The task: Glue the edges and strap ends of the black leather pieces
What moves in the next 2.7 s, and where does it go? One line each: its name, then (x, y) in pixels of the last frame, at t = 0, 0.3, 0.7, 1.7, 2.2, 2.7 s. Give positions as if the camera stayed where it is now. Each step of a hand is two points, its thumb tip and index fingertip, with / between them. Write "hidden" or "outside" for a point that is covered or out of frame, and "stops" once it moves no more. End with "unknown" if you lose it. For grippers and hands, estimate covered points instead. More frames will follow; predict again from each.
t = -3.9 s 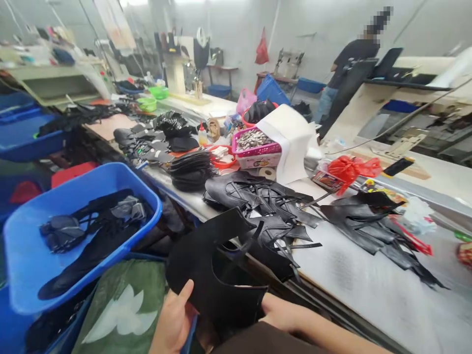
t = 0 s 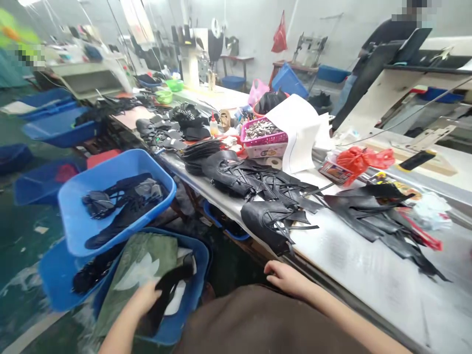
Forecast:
black leather shoe upper: (164, 295) (187, 254) (197, 255) (220, 247) (220, 251) (203, 240)
left hand: (165, 288)/(161, 286) (170, 263)/(167, 245) (180, 259)/(176, 234) (198, 253)/(195, 229) (197, 257)/(195, 233) (184, 254)/(175, 223)
right hand: (270, 280)/(265, 276) (252, 269)/(242, 262) (272, 251)/(267, 249) (242, 188)/(241, 183) (249, 185)/(243, 179) (265, 188)/(262, 185)

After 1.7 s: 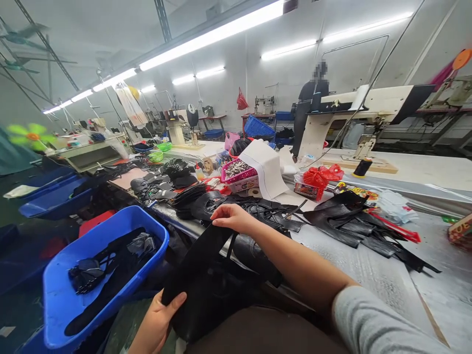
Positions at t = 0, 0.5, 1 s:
black leather shoe upper: (203, 280) (202, 283) (189, 277)
left hand: (185, 290)/(185, 272) (183, 294)/(184, 275) (170, 290)/(165, 267)
right hand: (211, 225)/(212, 221) (214, 221)/(213, 218) (235, 220)/(235, 219)

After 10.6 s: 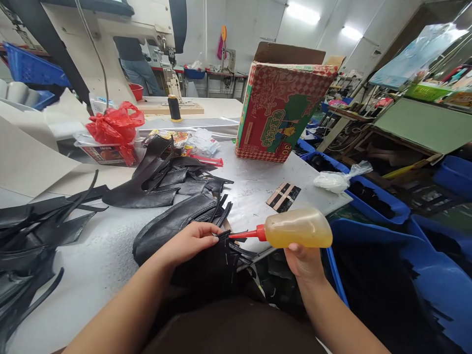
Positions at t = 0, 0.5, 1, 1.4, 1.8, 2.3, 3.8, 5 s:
black leather shoe upper: (184, 241) (184, 241) (181, 236) (184, 241) (183, 242) (187, 249) (188, 253) (191, 256)
glue bottle with red nozzle: (295, 229) (291, 246) (290, 240) (289, 236) (288, 244) (282, 186) (235, 171) (252, 181)
left hand: (221, 243)/(226, 242) (221, 243)/(224, 241) (220, 242)/(222, 241) (221, 243)/(224, 241) (222, 241)/(224, 241) (194, 210)/(195, 205) (194, 219)/(202, 211) (194, 217)/(202, 209)
right hand: (288, 241)/(290, 217) (273, 266)/(290, 226) unknown

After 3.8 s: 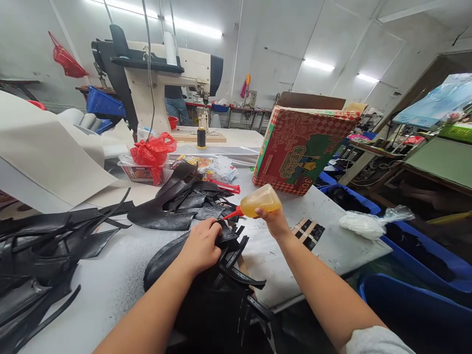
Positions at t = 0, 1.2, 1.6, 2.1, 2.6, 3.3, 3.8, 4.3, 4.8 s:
black leather shoe upper: (201, 285) (204, 289) (201, 285) (198, 281) (197, 287) (157, 240) (153, 185) (151, 208) (153, 208)
glue bottle with red nozzle: (258, 203) (276, 215) (324, 241) (311, 257) (311, 256) (309, 261) (308, 262) (304, 257) (304, 259)
left hand: (211, 247)/(221, 239) (212, 245)/(220, 237) (211, 245)/(217, 235) (175, 281)/(164, 259) (175, 274)/(167, 249) (121, 232)/(114, 217) (116, 180)/(114, 168) (127, 194)/(122, 189) (120, 201)/(115, 199)
right hand: (255, 209)/(259, 198) (272, 225)/(275, 213) (345, 247)/(314, 232) (330, 262)/(302, 248) (330, 262)/(304, 248) (325, 264)/(301, 251) (324, 263)/(299, 251) (317, 258)/(296, 249) (318, 260)/(296, 250)

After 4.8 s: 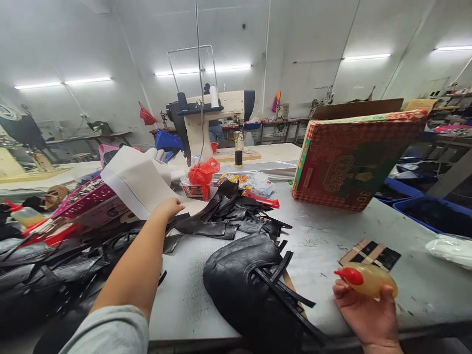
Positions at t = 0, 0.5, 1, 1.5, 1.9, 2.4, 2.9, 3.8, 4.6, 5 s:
glue bottle with red nozzle: (367, 280) (412, 289) (424, 308) (394, 309) (391, 310) (394, 314) (400, 327) (301, 226) (299, 210) (304, 213)
black leather shoe upper: (247, 285) (243, 267) (246, 267) (246, 272) (245, 268) (247, 272) (247, 271) (249, 287) (253, 288) (253, 289)
left hand: (188, 209)/(185, 207) (278, 328)/(283, 301) (274, 315)/(282, 318) (293, 285)/(288, 288) (294, 284)/(288, 286) (294, 284)/(288, 287) (294, 285)/(291, 288) (268, 249)/(260, 237) (265, 241)/(264, 238) (265, 241)/(262, 238)
right hand: (388, 283)/(356, 269) (446, 305)/(390, 276) (464, 329)/(409, 291) (380, 324)/(376, 289) (375, 318)/(374, 295) (386, 326)/(371, 296) (407, 347)/(389, 306) (315, 227)/(296, 223) (294, 217)/(297, 203) (299, 221)/(301, 206)

